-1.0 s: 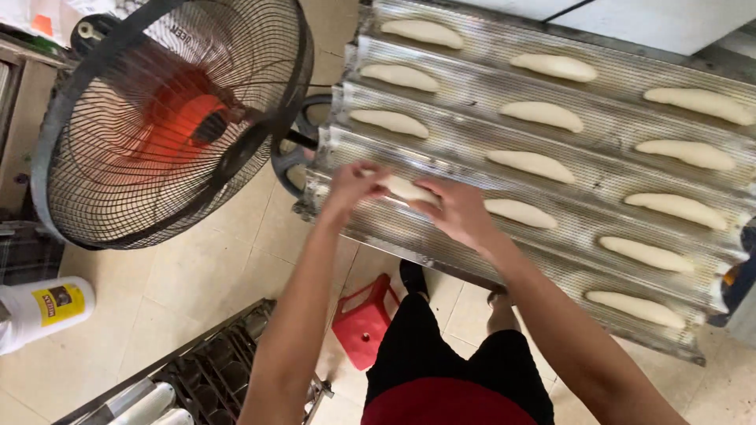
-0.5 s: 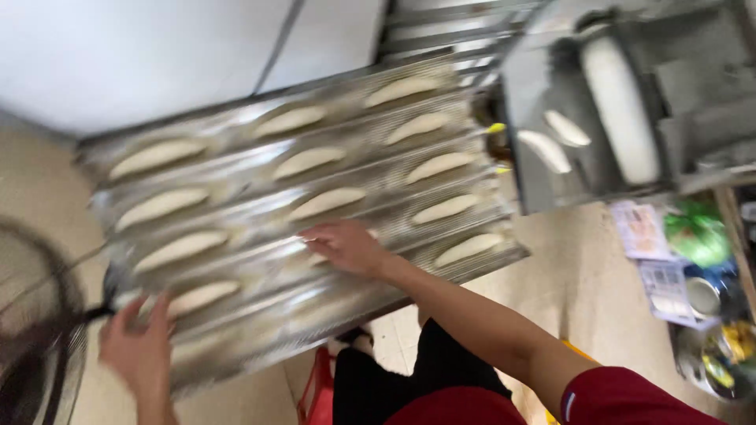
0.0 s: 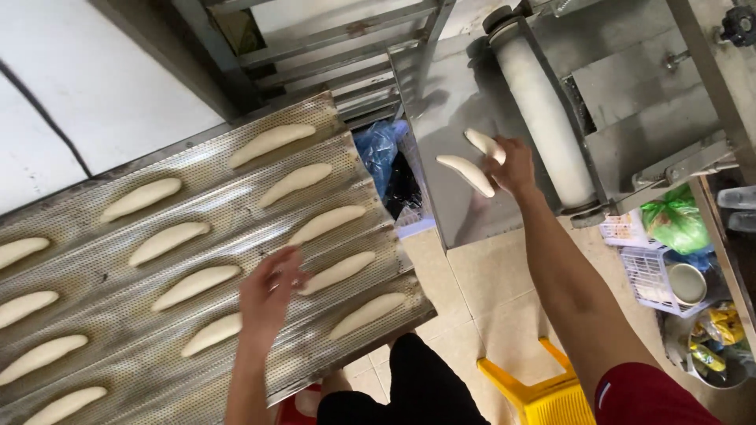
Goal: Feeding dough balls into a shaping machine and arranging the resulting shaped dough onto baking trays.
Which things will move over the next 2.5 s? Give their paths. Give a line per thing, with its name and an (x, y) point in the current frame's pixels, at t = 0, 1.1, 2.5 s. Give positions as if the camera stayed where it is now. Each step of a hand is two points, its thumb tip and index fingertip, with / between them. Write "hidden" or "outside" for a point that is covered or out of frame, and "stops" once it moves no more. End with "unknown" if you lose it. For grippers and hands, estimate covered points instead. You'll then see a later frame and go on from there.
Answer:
shaped dough roll: (468, 174) outside outside
shaped dough roll: (486, 145) hidden outside
left hand: (296, 260)/(295, 247) outside (235, 374)/(241, 358)
right hand: (490, 158)/(498, 136) outside (272, 389)/(260, 362)

